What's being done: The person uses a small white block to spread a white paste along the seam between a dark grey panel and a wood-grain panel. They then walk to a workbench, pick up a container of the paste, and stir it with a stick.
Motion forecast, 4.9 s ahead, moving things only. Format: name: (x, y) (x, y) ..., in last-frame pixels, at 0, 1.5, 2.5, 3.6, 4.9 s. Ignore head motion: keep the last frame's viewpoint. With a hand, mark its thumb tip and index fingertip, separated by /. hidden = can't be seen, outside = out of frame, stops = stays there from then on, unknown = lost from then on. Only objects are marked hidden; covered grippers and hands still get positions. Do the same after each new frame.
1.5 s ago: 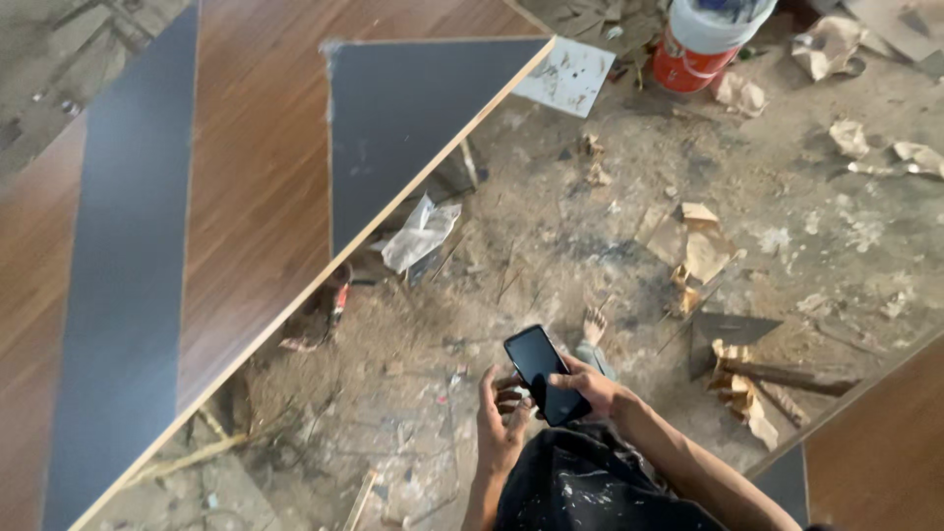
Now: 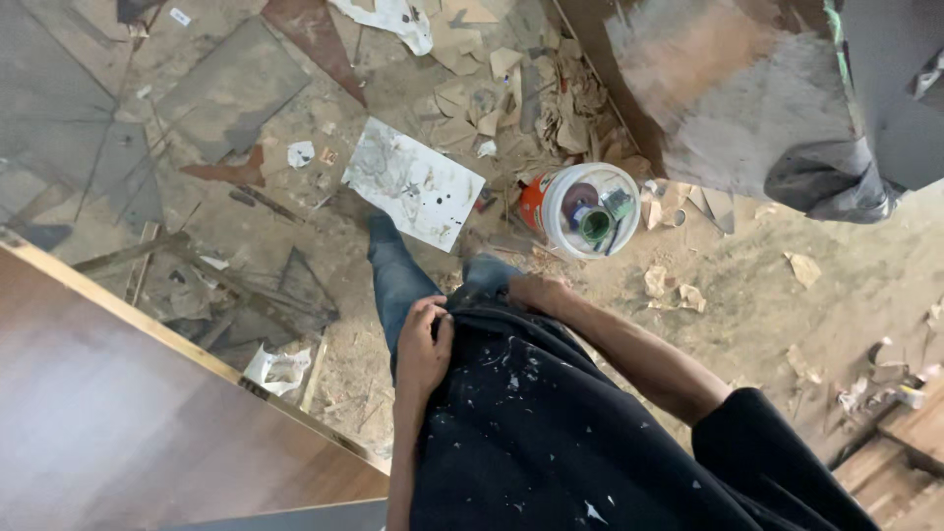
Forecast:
left hand: (451, 315)/(447, 313) outside outside unknown
right hand: (512, 299)/(516, 292) outside outside unknown

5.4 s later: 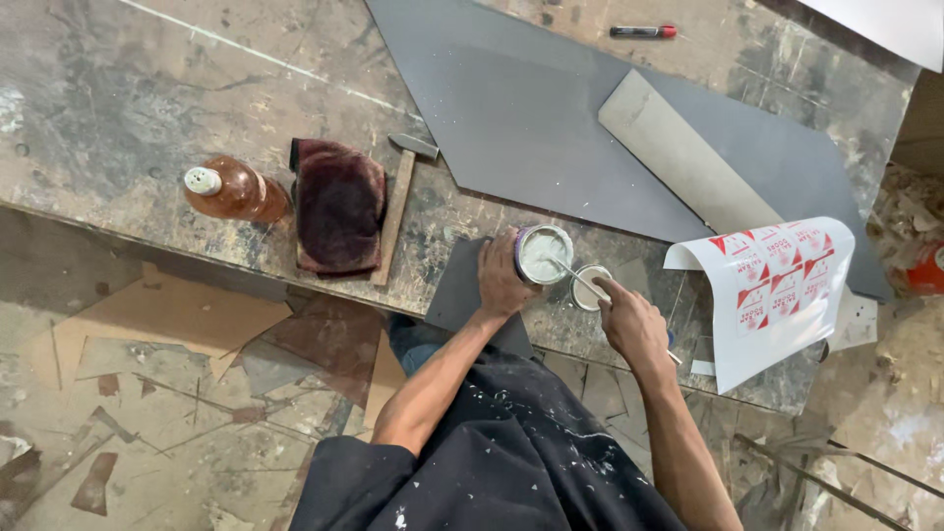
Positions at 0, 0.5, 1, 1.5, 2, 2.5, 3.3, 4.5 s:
purple can of white paste: (543, 255) (478, 303) (460, 328) (462, 320) (453, 318) (445, 317) (437, 317) (427, 233)
thin white stirring stick: (608, 301) (574, 348) (531, 373) (522, 364) (523, 358) (526, 352) (507, 351) (505, 342)
left hand: (553, 278)/(519, 224) (475, 341)/(445, 278) (453, 362)/(427, 308) (451, 351)/(428, 297) (447, 348)/(413, 293) (444, 348)/(407, 293) (440, 346)/(397, 293) (443, 260)/(397, 215)
right hand: (601, 303)/(600, 281) (576, 359)/(563, 333) (517, 377)/(506, 366) (507, 375)/(498, 358) (503, 366)/(498, 352) (507, 361)/(502, 347) (491, 366)/(485, 348) (501, 356)/(497, 340)

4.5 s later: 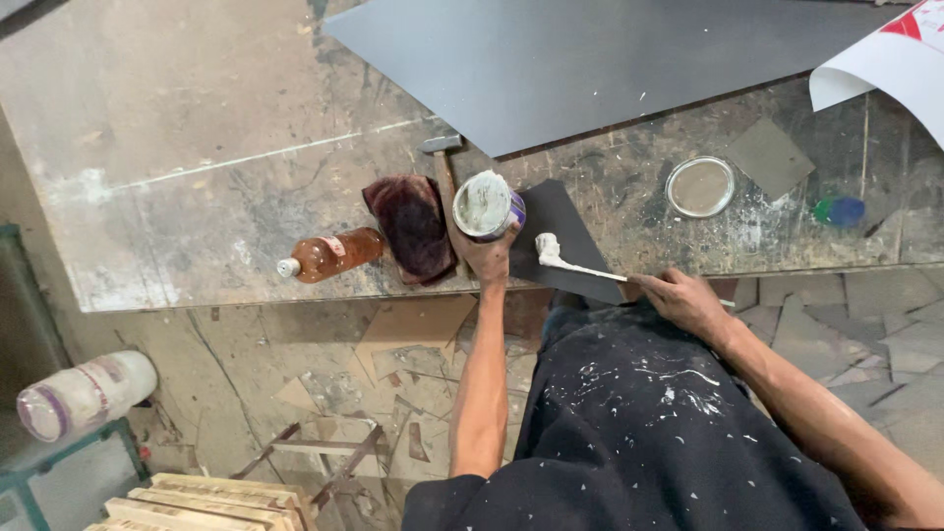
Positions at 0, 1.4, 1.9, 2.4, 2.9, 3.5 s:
thin white stirring stick: (627, 279) (554, 257) (544, 258) stops
small brown and grey laminate rectangle: (770, 158) (770, 158) (770, 158) (774, 151) (769, 78) (769, 78)
white sheet with red stickers: (892, 66) (892, 66) (892, 66) (892, 66) outside outside
left hand: (520, 224)/(465, 201) (566, 270)/(572, 275) (536, 287)/(540, 284) (491, 280)/(495, 275) (481, 249)/(485, 240) (520, 248)/(523, 237)
right hand: (645, 290)/(633, 275) (545, 242)/(533, 223) (756, 169)/(794, 130) (791, 151)/(785, 135) outside outside

